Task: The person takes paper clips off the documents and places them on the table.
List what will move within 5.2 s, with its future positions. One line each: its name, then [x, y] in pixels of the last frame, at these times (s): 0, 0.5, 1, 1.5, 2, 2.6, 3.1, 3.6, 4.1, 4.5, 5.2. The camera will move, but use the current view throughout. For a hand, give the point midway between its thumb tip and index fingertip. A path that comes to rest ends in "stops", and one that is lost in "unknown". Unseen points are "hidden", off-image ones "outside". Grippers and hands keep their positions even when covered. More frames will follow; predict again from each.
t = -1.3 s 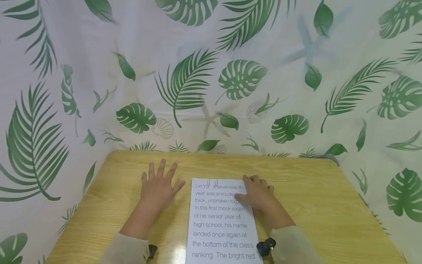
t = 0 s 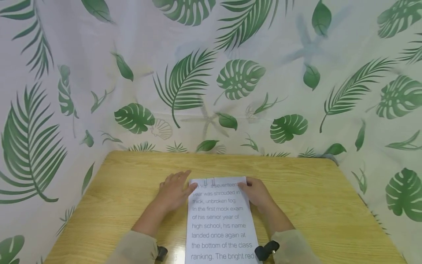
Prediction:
green paper clip: [205, 182] [205, 182] [206, 182] [206, 185] [206, 184] [206, 184] [201, 184] [195, 184] [190, 183] [186, 183] [175, 180]
left hand: [201, 172] [211, 175] [214, 178] [215, 180] [216, 180] [214, 180] [210, 179] [204, 179] [200, 180] [196, 178] [186, 176]

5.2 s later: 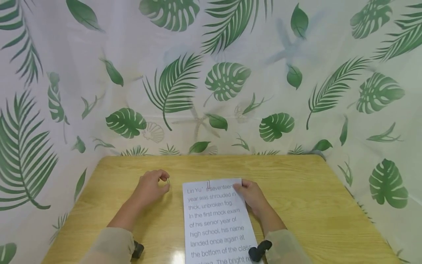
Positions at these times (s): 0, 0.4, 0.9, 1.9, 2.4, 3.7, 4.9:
left hand: [179, 178] [179, 180] [179, 185] [182, 176] [200, 174] [217, 179] [215, 181]

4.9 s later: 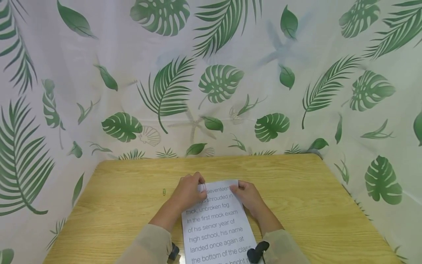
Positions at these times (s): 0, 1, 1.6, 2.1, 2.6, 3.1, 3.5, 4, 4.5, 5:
red paper clip: [204, 187] [193, 185] [180, 186] [168, 189] [164, 191] [170, 191] stops
left hand: [212, 182] [201, 181] [190, 182] [179, 185] [175, 188] [180, 187] [182, 187] [182, 186] [175, 185] [176, 185]

